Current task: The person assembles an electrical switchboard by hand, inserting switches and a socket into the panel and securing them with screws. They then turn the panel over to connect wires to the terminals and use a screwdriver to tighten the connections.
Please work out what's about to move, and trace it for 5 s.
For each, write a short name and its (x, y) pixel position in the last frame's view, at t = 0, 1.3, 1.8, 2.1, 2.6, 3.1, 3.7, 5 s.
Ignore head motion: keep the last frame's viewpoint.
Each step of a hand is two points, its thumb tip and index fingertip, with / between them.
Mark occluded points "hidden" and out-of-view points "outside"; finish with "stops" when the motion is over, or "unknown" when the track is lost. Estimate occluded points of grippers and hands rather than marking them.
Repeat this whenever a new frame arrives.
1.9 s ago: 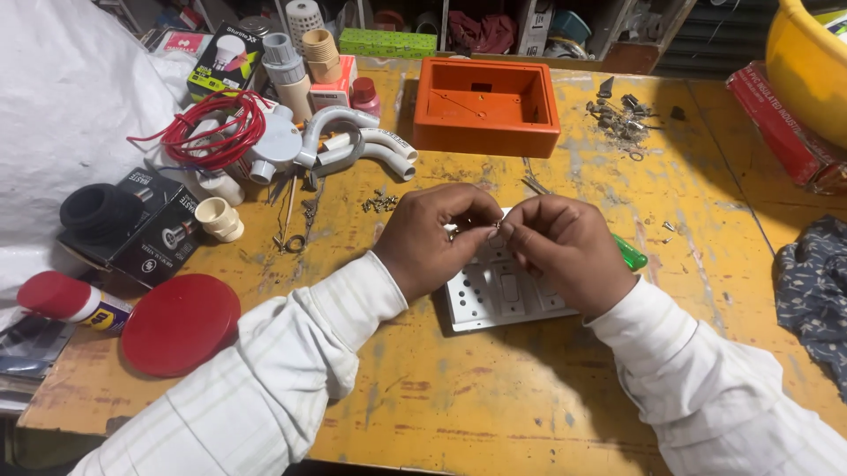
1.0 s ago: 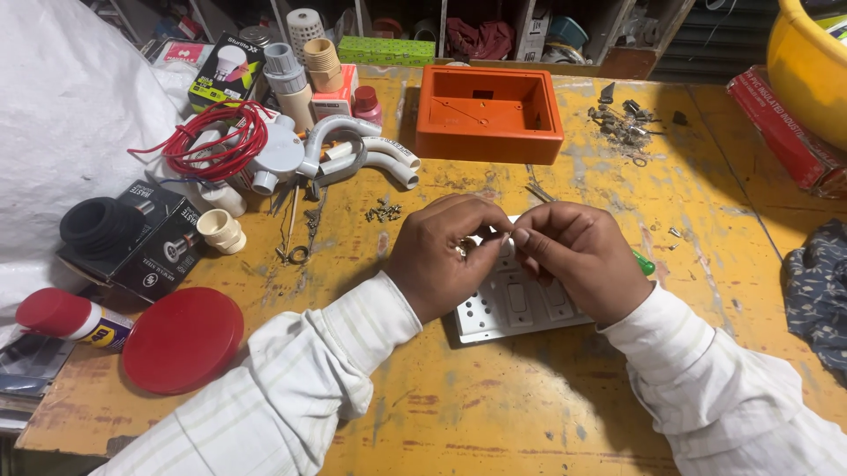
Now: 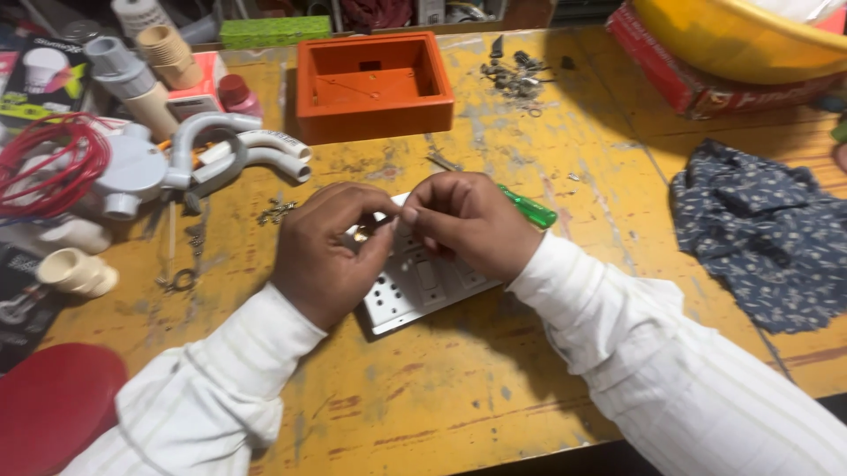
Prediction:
white switchboard panel: (423, 262) (423, 262) (423, 262) (423, 262) (423, 262) (423, 262) (423, 262) (427, 242)
small metal screw: (400, 216) (396, 220) (398, 219) (397, 218) (390, 227) (394, 227) (433, 182) hidden
left hand: (388, 228)/(390, 210) (387, 226)/(384, 211) (384, 226)/(383, 210) (379, 227)/(384, 211) (380, 229)/(383, 209) (367, 215)/(372, 197) (295, 185)/(308, 174) (370, 245)/(354, 192)
right hand: (409, 214)/(406, 219) (408, 218)/(406, 226) (410, 217)/(405, 224) (409, 218)/(403, 226) (404, 229)/(401, 229) (404, 230)/(401, 231) (447, 189)/(443, 187) (423, 257)/(423, 253)

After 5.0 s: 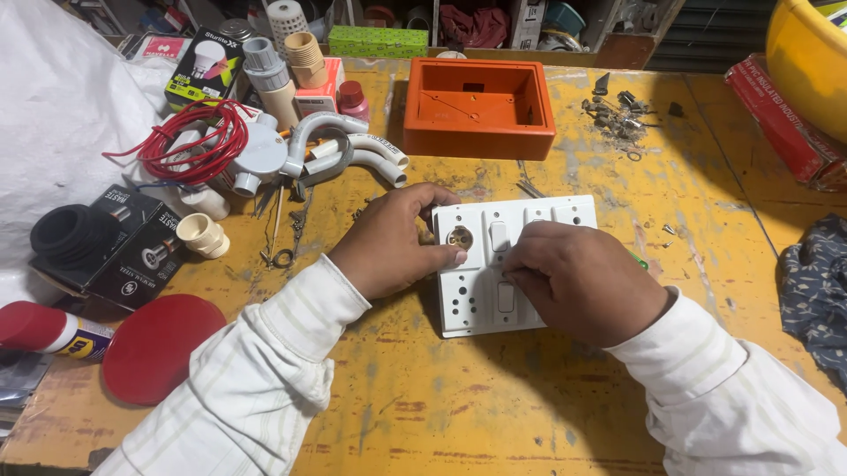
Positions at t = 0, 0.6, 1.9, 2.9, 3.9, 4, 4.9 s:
white switchboard panel: (516, 266) (513, 267) (509, 272) (509, 272) (526, 268) (526, 269) (500, 163)
left hand: (460, 259)/(451, 205) (457, 258)/(450, 215) (397, 147)/(456, 162) (502, 280)/(502, 200) (488, 338)/(490, 273) (488, 337)/(490, 272) (454, 223)/(451, 179)
right hand: (512, 281)/(512, 276) (516, 280)/(507, 275) (510, 256)/(507, 244) (526, 240)/(531, 235) (597, 177)/(599, 180) (603, 174)/(606, 178) (519, 236)/(518, 237)

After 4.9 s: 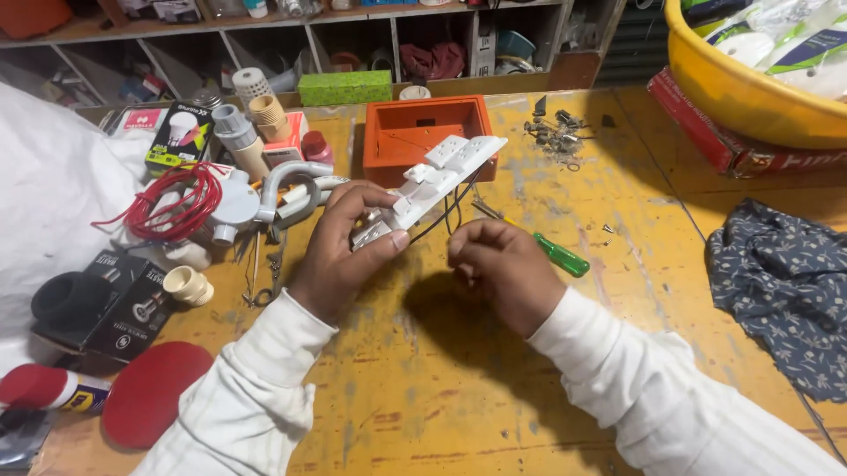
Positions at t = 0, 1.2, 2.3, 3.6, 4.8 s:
white switchboard panel: (429, 189) (465, 195) (471, 211) (464, 203) (446, 205)
left hand: (399, 244)/(395, 206) (411, 229)/(430, 222) (447, 265)/(435, 225) (416, 236)/(430, 231) (397, 216)/(418, 219)
right hand: (465, 248)/(465, 249) (450, 235)/(449, 234) (457, 238)/(443, 223) (448, 251)/(436, 262) (449, 244)/(449, 238)

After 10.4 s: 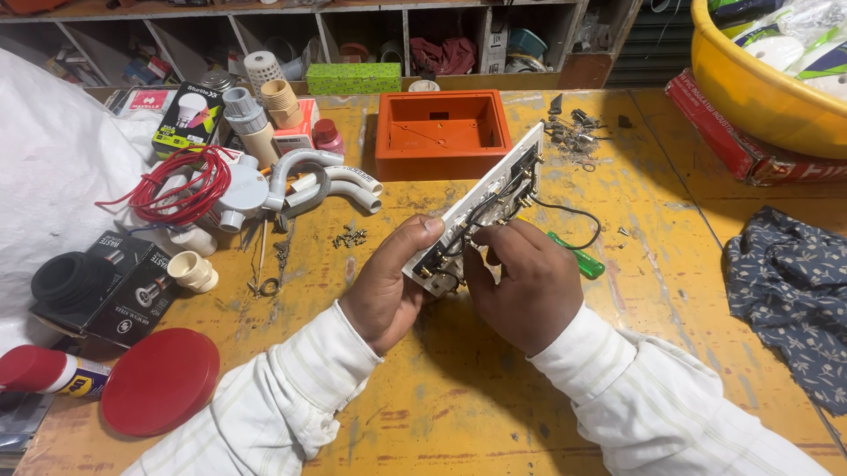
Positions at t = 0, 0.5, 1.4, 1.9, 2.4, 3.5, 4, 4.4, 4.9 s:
white switchboard panel: (476, 210) (474, 210) (475, 210) (477, 210) (477, 210) (457, 223) (492, 289) (489, 293) (485, 280)
green-handled screwdriver: (577, 258) (577, 258) (577, 258) (577, 258) (577, 258) (589, 218) (606, 170) (525, 234) (521, 238)
left hand: (427, 222)/(455, 214) (425, 220)/(450, 223) (424, 220)/(452, 221) (427, 220)/(454, 220) (427, 221)/(455, 223) (444, 290)/(420, 222) (461, 369)/(470, 269) (449, 297)/(408, 247) (445, 263)/(441, 235)
right hand: (471, 249)/(477, 241) (477, 258)/(475, 238) (482, 259)/(472, 239) (481, 258)/(473, 238) (475, 255)/(475, 242) (610, 229)/(622, 221) (639, 131)/(661, 115) (541, 213)/(583, 169) (547, 214)/(588, 178)

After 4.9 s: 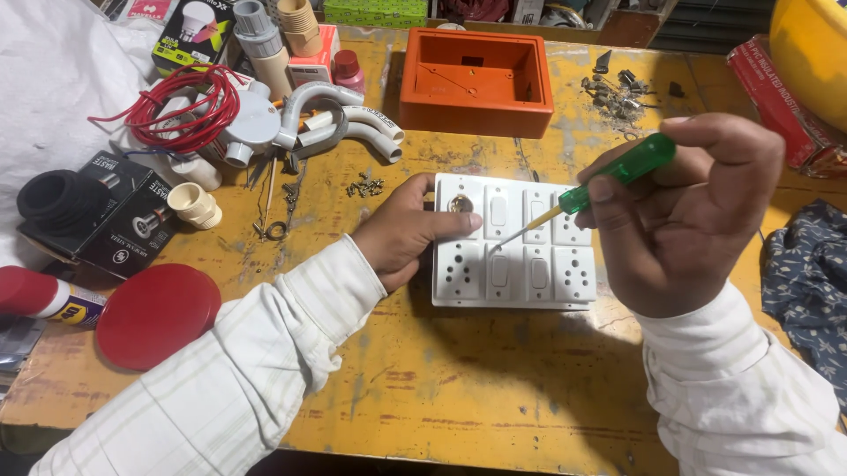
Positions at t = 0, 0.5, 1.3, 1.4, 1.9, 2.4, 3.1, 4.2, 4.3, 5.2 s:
green-handled screwdriver: (582, 196) (577, 192) (570, 194) (568, 194) (558, 199) (547, 207) (543, 211) (558, 212) stops
left hand: (473, 220)/(470, 190) (468, 192)/(479, 182) (483, 236)/(481, 188) stops
right hand: (612, 172)/(679, 129) (610, 168)/(684, 132) (598, 175)/(670, 139) (597, 174)/(672, 135) (580, 192)/(662, 151) (578, 204)/(649, 171) (572, 208)/(641, 175) (587, 206)/(638, 181) (592, 203)/(633, 185) (584, 209)/(628, 185)

